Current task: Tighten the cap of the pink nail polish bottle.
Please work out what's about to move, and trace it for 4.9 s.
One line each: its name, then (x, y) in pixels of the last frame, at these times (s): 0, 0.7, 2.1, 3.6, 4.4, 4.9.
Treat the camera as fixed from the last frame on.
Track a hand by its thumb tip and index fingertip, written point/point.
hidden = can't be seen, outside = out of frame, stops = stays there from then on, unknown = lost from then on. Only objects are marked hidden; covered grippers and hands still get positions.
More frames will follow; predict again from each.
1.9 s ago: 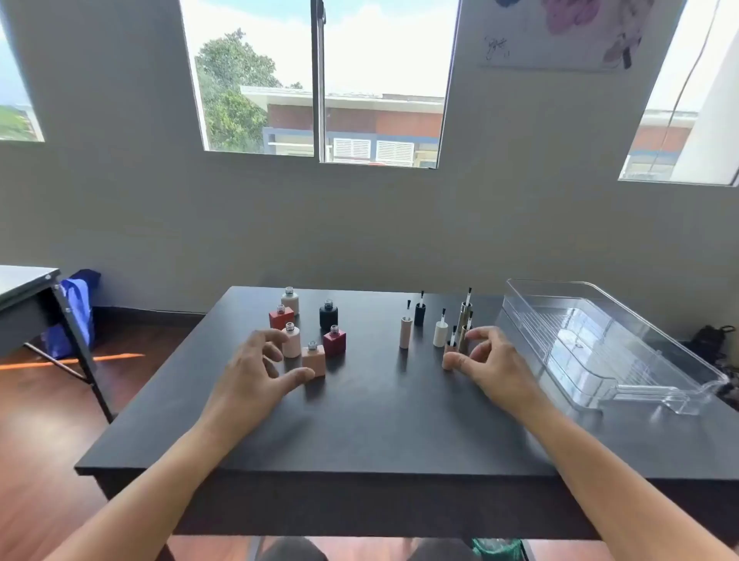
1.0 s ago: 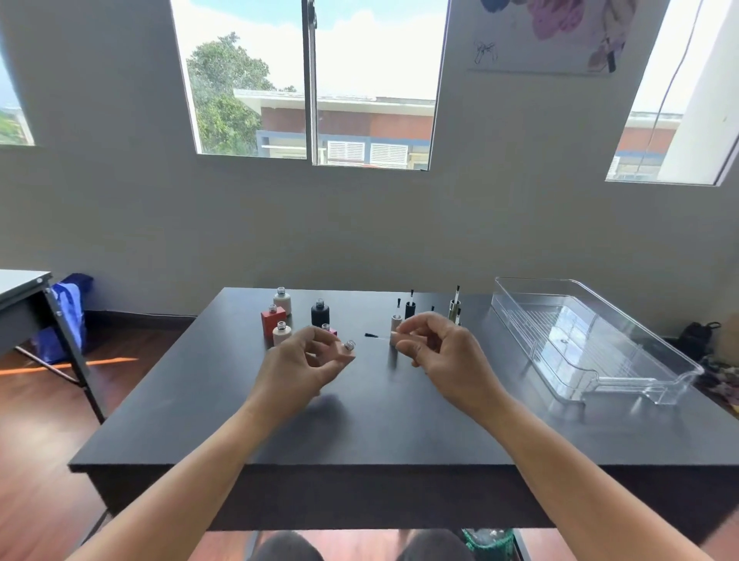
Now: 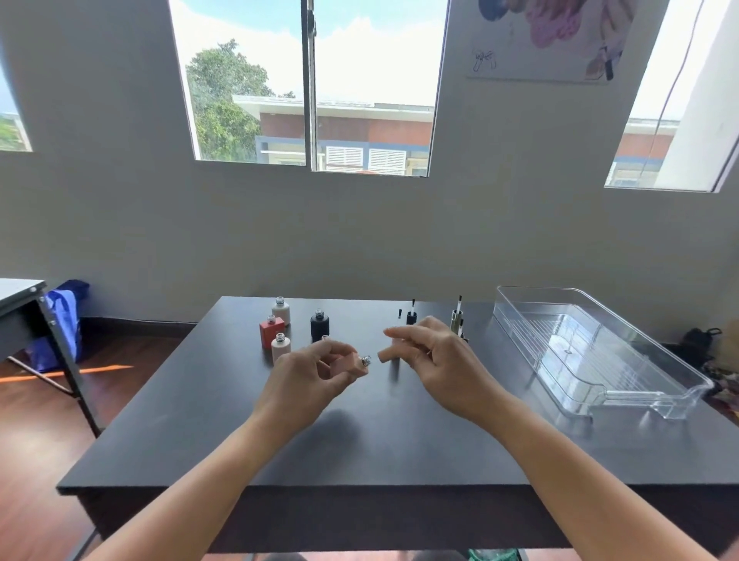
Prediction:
square pink nail polish bottle: (352, 365) (361, 374) (357, 367) (364, 372) (365, 377) (366, 385)
pink brush cap: (390, 354) (391, 368) (387, 365) (387, 372) (387, 377) (380, 360)
left hand: (365, 371)/(356, 357) (373, 378)/(372, 366) (365, 373)/(363, 355) (374, 373)/(372, 363) (369, 384)/(366, 375) (372, 382)/(362, 371)
right hand: (401, 349)/(383, 339) (397, 335)/(408, 377) (398, 337)/(410, 389) (388, 368)/(390, 367) (394, 369)/(387, 376) (411, 335)/(408, 352)

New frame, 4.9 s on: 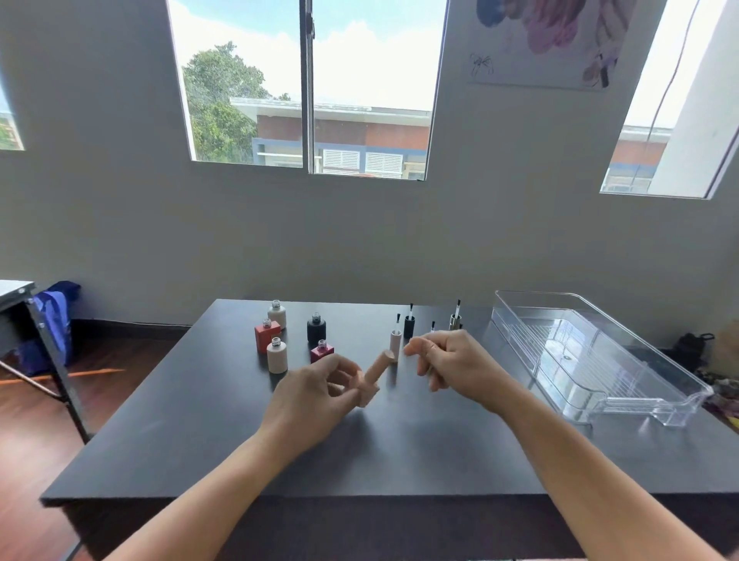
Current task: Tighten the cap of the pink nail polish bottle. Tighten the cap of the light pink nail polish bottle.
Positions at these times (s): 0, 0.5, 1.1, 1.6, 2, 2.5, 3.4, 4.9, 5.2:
pink brush cap: (379, 365) (361, 373) stops
round light pink nail polish bottle: (277, 357) (277, 357) (277, 357) (276, 355) (301, 339) (323, 345) (341, 350) stops
light pink brush cap: (395, 344) (395, 343) (400, 349) (407, 346) (403, 322) (390, 335) (384, 339) (379, 343) (385, 341)
left hand: (370, 388)/(359, 377) (349, 403)/(356, 389) (319, 371)/(306, 348) (287, 362)/(271, 350) (319, 344)/(305, 334) (339, 357)/(336, 332) (352, 361)/(346, 332) stops
right hand: (410, 339)/(407, 357) (388, 341)/(397, 328) (394, 343)/(400, 347) (401, 342)/(407, 348) (403, 335)/(397, 325) (400, 341)/(391, 330) (396, 338)/(390, 320) (394, 329)/(392, 344) (403, 306)/(393, 356)

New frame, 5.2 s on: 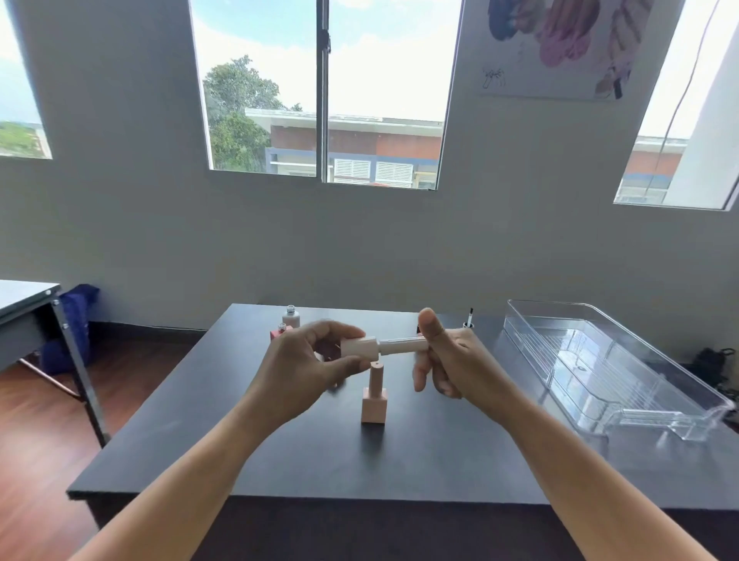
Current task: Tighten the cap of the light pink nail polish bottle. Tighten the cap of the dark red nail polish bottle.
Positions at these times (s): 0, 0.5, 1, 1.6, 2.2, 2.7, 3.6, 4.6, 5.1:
round light pink nail polish bottle: (359, 349) (358, 351) (358, 357) (359, 371) (355, 373) (334, 372) (340, 397) stops
light pink brush cap: (401, 346) (398, 348) (394, 356) (396, 368) (394, 369) (342, 337) (341, 364) stops
dark red nail polish bottle: (334, 362) (334, 362) (334, 362) (334, 362) (334, 362) (334, 362) (334, 362) (330, 358) (312, 344)
gold brush cap: hidden hidden hidden (469, 356) (469, 356) (469, 356) (469, 361) (435, 351) (432, 339)
left hand: (365, 364)/(362, 338) (364, 365)/(361, 337) (362, 373)/(362, 343) (365, 384)/(363, 356) (359, 387)/(359, 362) (345, 371)/(338, 360) (348, 406)/(340, 382) (339, 367)/(328, 355) (317, 350)/(306, 341)
right hand: (419, 312)/(407, 362) (416, 322)/(414, 369) (408, 346)/(408, 362) (399, 367)/(393, 359) (390, 370)/(389, 371) (472, 344)/(478, 338) (456, 361)/(465, 360) (422, 359)/(428, 354) (425, 341)/(430, 341)

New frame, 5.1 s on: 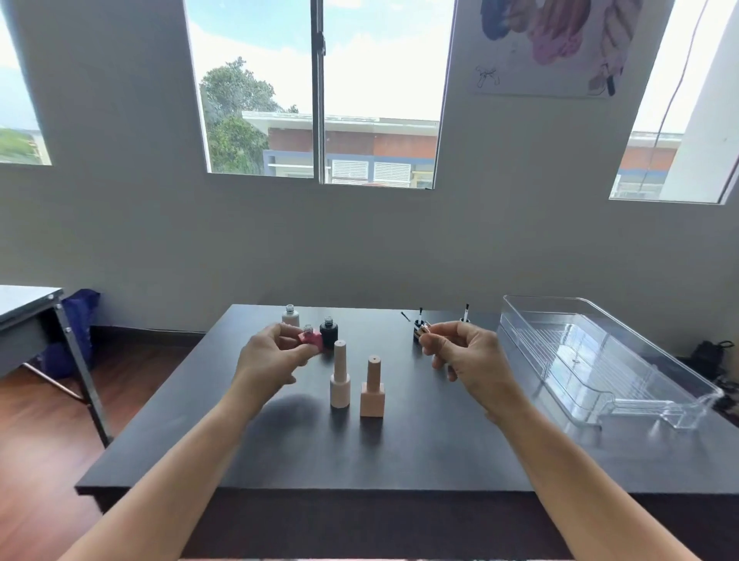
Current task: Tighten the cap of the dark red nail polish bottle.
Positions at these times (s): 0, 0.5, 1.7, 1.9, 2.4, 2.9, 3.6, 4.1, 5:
dark red nail polish bottle: (311, 341) (334, 352) (354, 352) (354, 357) stops
gold brush cap: (423, 331) (390, 334) (388, 341) (387, 348) (390, 356) (391, 351) (390, 351) (388, 354) (390, 358)
left hand: (316, 348)/(305, 339) (339, 366)/(335, 340) (361, 362)/(360, 339) (362, 367)/(360, 347) (364, 368)/(363, 346) (364, 369)/(364, 346) (364, 368)/(364, 347) (366, 368)/(367, 345) (365, 371)/(374, 349)
right hand: (420, 336)/(425, 336) (409, 335)/(403, 324) (400, 342)/(397, 328) (394, 328)/(406, 355) (391, 330)/(403, 344) (400, 323)/(406, 374) (400, 323)/(416, 375) (397, 337)/(408, 366) (390, 352)/(386, 348)

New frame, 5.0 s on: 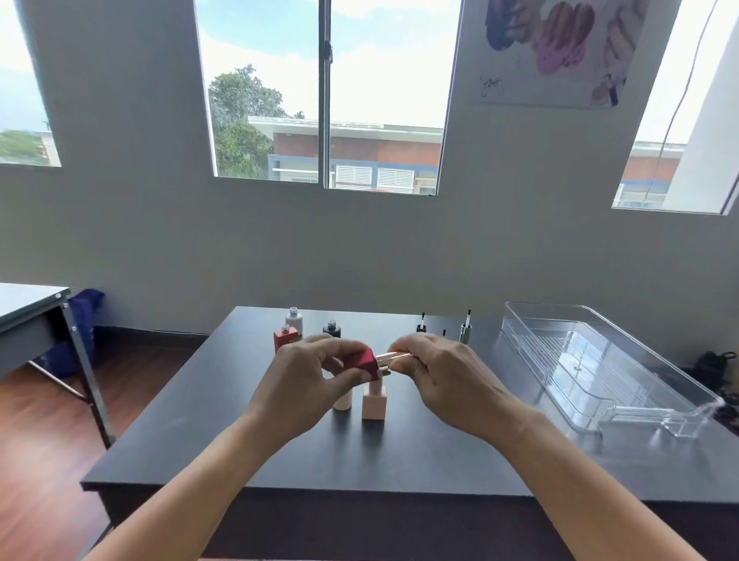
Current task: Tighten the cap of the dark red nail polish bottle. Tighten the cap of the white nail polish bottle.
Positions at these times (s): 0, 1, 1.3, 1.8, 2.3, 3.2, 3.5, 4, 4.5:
dark red nail polish bottle: (360, 363) (312, 356) (309, 378) (314, 390) (314, 396) stops
gold brush cap: (393, 361) (323, 335) (313, 353) (314, 364) stops
white nail polish bottle: (293, 322) (293, 322) (293, 322) (293, 322) (293, 322) (290, 315) (275, 281) (313, 324) (324, 332)
white brush cap: hidden (440, 353) (440, 353) (439, 352) (430, 347) (406, 334) (407, 327) (382, 311) (382, 327)
left hand: (368, 374)/(377, 352) (316, 368)/(308, 352) (313, 387)/(303, 373) (317, 400)/(307, 382) (285, 371)/(289, 353) (302, 325)/(290, 319) (284, 292)/(273, 282) (333, 341)/(328, 314) (343, 351)/(340, 322)
right hand: (393, 355)/(388, 351) (454, 322)/(453, 326) (431, 361)/(449, 345) (436, 358)/(441, 348) (423, 350)/(429, 346) (404, 341)/(405, 335) (404, 336)/(404, 327) (385, 308)/(382, 307) (385, 321)/(382, 322)

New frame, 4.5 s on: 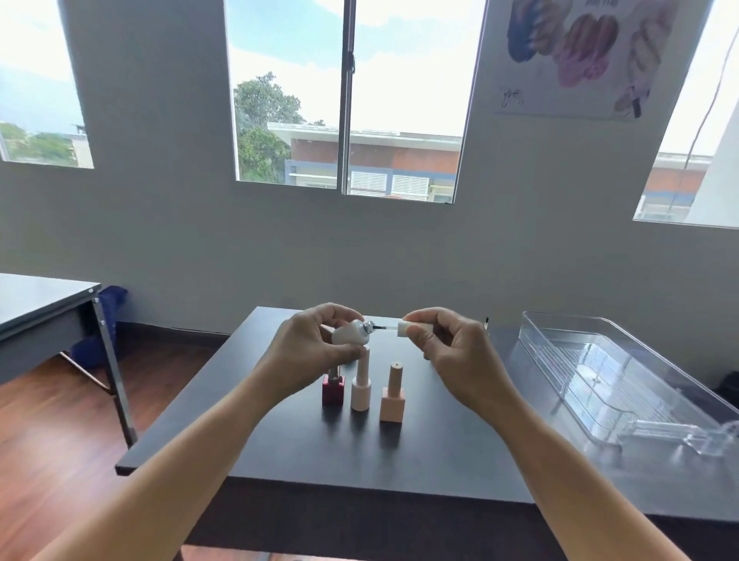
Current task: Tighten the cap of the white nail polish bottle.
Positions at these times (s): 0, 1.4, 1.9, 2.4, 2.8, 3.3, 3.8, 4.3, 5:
white nail polish bottle: (351, 333) (372, 360) (372, 362) (370, 360) (370, 363) (372, 363) (370, 361) (369, 362) (360, 390)
white brush cap: (406, 330) (398, 356) (405, 359) (399, 356) (395, 360) (405, 360) (399, 356) (396, 361) (378, 371)
left hand: (365, 353)/(363, 325) (389, 376)/(379, 348) (387, 378)/(380, 349) (383, 377)/(377, 347) (383, 378)/(379, 349) (385, 379)/(381, 348) (383, 377)/(377, 347) (381, 376)/(380, 345) (376, 406)/(365, 375)
right hand: (407, 324)/(404, 325) (405, 342)/(412, 331) (411, 325)/(426, 380) (410, 345)/(417, 360) (405, 347)/(411, 351) (415, 331)/(422, 377) (409, 347)/(414, 364) (406, 353)/(399, 351) (450, 343)/(446, 348)

